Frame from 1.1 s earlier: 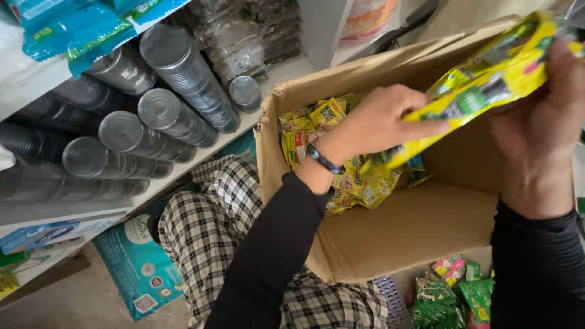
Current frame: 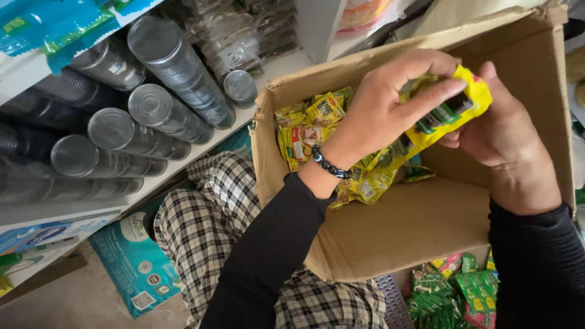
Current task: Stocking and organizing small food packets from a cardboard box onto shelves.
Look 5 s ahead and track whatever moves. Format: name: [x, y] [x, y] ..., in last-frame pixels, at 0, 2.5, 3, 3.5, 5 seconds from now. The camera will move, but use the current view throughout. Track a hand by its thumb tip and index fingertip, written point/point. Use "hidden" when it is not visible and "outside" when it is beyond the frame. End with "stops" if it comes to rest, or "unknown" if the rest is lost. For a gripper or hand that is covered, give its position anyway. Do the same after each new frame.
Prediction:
yellow and green Knorr sachet strip: [439, 114] [478, 128] [486, 137] [468, 72] [482, 106]
left hand: [452, 89]/[448, 81] [438, 138]/[446, 104] [444, 166]/[446, 142] [430, 72]/[438, 27] [450, 164]/[463, 131]

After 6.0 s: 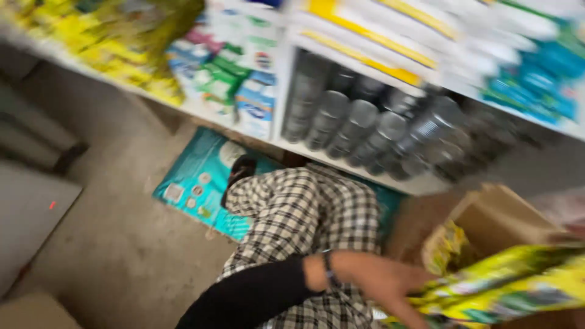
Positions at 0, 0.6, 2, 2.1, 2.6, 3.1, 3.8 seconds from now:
yellow and green Knorr sachet strip: [503, 288] [256, 188] [135, 6] outside hidden hidden hidden
left hand: [419, 328]/[444, 305] [235, 251]/[240, 239] outside/[67, 3] [84, 19]/[50, 10] [353, 213]/[359, 200] [499, 302]/[518, 293] [473, 270]/[469, 269]

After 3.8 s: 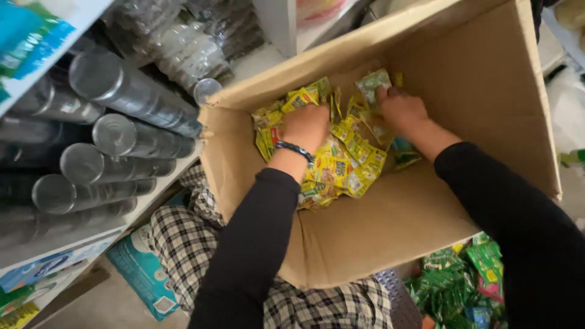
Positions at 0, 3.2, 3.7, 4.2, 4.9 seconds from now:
yellow Magic Sarap sachet strip: hidden [388, 120] [385, 110] [343, 96] [415, 75]
left hand: [320, 119]/[320, 120] [406, 100]/[392, 93] [366, 78]/[365, 82] [293, 40]/[314, 35] [387, 46]/[415, 46]

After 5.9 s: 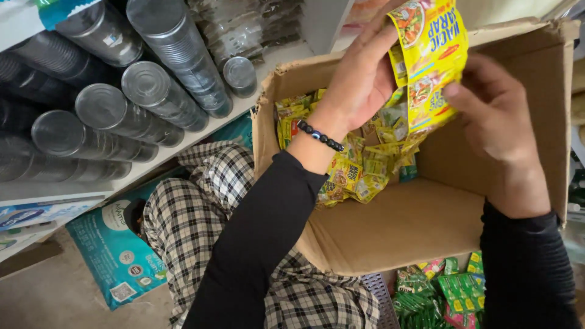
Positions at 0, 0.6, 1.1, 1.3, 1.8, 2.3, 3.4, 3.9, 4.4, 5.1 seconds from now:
yellow Magic Sarap sachet strip: [430, 69] [480, 72] [496, 73] [548, 92] [461, 64] [498, 89] [448, 32] [491, 87] [106, 286] outside
left hand: [393, 29]/[410, 6] [457, 110]/[456, 88] [472, 95]/[464, 79] [479, 129]/[508, 93] [433, 64]/[439, 47] [444, 50]/[439, 56] [447, 73]/[435, 31] [464, 163]/[412, 47] outside/[114, 269] outside
right hand: [456, 87]/[461, 57] [526, 68]/[523, 70] [510, 101]/[509, 89] [541, 112]/[526, 102] [468, 98]/[495, 47] [548, 70]/[548, 41] [468, 99]/[476, 55] [501, 63]/[514, 44] unknown

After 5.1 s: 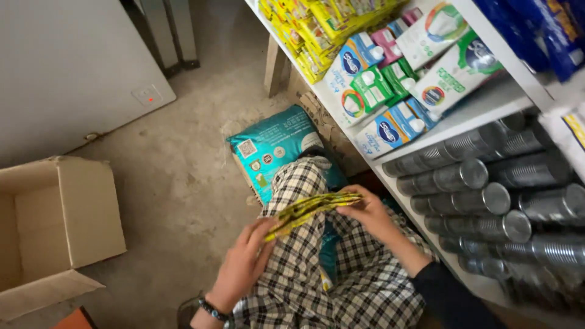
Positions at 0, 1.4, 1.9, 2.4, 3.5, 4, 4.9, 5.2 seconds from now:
yellow Magic Sarap sachet strip: [311, 210] outside hidden hidden hidden hidden hidden hidden
left hand: [273, 243]/[275, 219] outside unknown
right hand: [341, 209]/[341, 194] outside unknown

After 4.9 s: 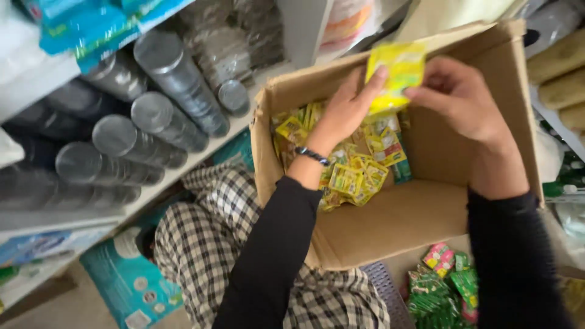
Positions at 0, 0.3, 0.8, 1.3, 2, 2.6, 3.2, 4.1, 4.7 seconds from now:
yellow Magic Sarap sachet strip: [395, 78] [503, 67] [386, 125] [434, 94] [405, 111] [407, 105] [384, 112] [382, 95] [407, 87]
left hand: [381, 77]/[376, 66] [391, 119]/[392, 97] [379, 89]/[383, 68] [395, 106]/[410, 67] [399, 98]/[407, 63] [358, 94]/[361, 69] [364, 105]/[383, 75] [346, 66]/[367, 57] [406, 88]/[404, 91]
right hand: [411, 95]/[413, 88] outside [462, 78]/[426, 85] [466, 79]/[447, 72] [418, 98]/[405, 93] [529, 106]/[487, 106] [402, 113]/[400, 96] [400, 85]/[391, 84] [431, 91]/[441, 58]

